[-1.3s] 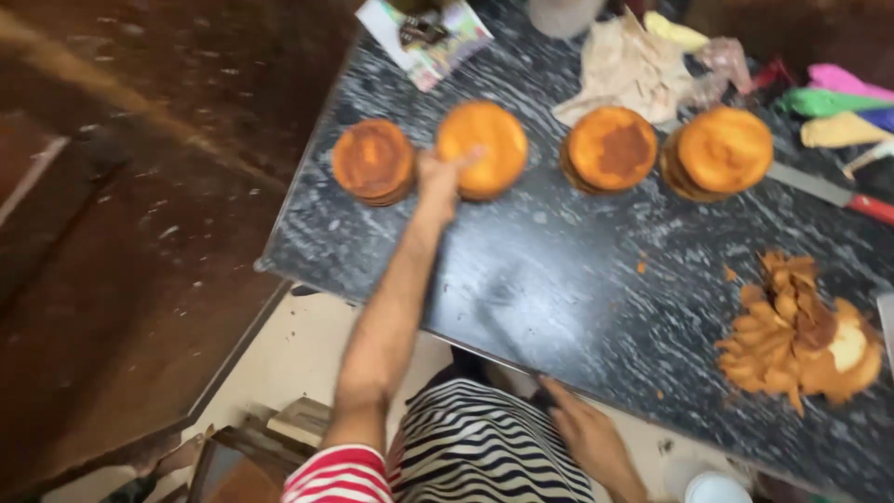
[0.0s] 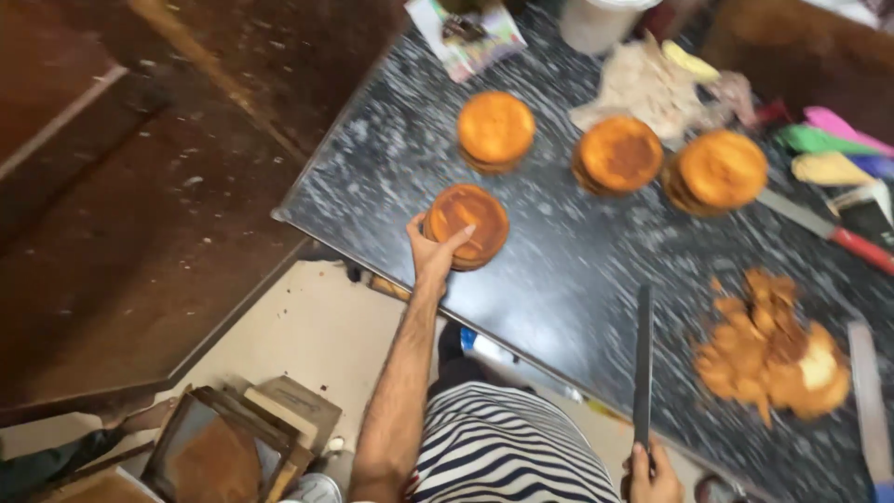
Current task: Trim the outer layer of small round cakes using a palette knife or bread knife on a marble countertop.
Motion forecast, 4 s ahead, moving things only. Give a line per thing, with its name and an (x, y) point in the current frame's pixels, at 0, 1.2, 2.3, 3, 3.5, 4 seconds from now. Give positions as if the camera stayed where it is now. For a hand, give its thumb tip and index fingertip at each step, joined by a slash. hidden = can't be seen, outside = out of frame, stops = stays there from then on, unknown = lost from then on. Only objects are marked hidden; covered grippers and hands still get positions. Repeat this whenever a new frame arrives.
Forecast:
small round cake with dark brown crust: (467, 225) (605, 332) (607, 332) (607, 330) (612, 331) (677, 357)
long bread knife: (643, 384) (642, 387) (616, 378) (591, 402) (586, 386) (709, 420)
left hand: (472, 230)/(428, 211) (585, 305)/(579, 287) (578, 305)/(572, 287) (559, 300)/(558, 280) (564, 301)/(564, 284) (678, 357)/(630, 287)
right hand: (637, 447)/(639, 438) (640, 445)/(623, 464) (616, 417)/(600, 435) (591, 453)/(578, 470) (588, 437)/(575, 452) (690, 471)/(674, 485)

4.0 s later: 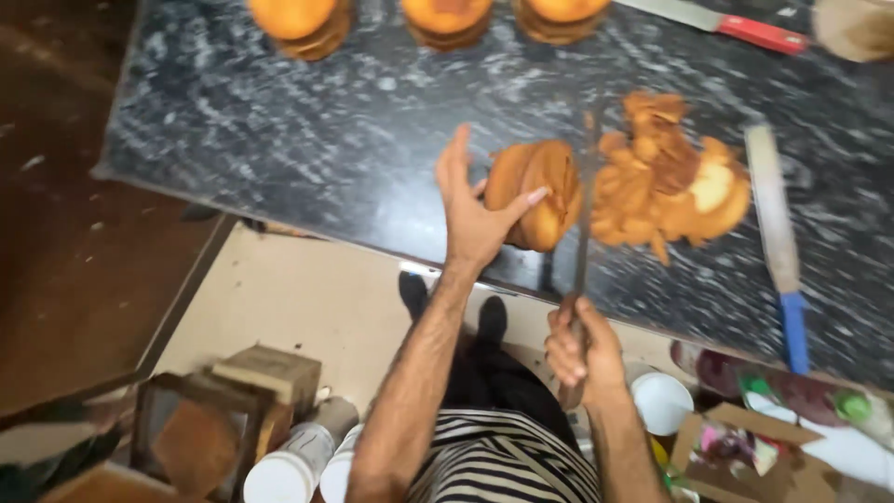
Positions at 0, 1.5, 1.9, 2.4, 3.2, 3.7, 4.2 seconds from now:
small round cake with dark brown crust: (534, 194) (483, 185) (487, 186) stops
long bread knife: (583, 249) (527, 241) (512, 241) (510, 250) (509, 251) (494, 260) (478, 239)
left hand: (535, 193)/(472, 134) (471, 163)/(461, 149) (470, 164)/(463, 150) (462, 162)/(457, 148) (463, 165)/(458, 151) (455, 165)/(450, 150) (436, 171)/(431, 145)
right hand: (573, 303)/(558, 320) (531, 298)/(519, 317) (518, 294)/(507, 315) (518, 309)/(509, 327) (514, 298)/(504, 320) (498, 310)/(489, 330) (488, 281)/(478, 302)

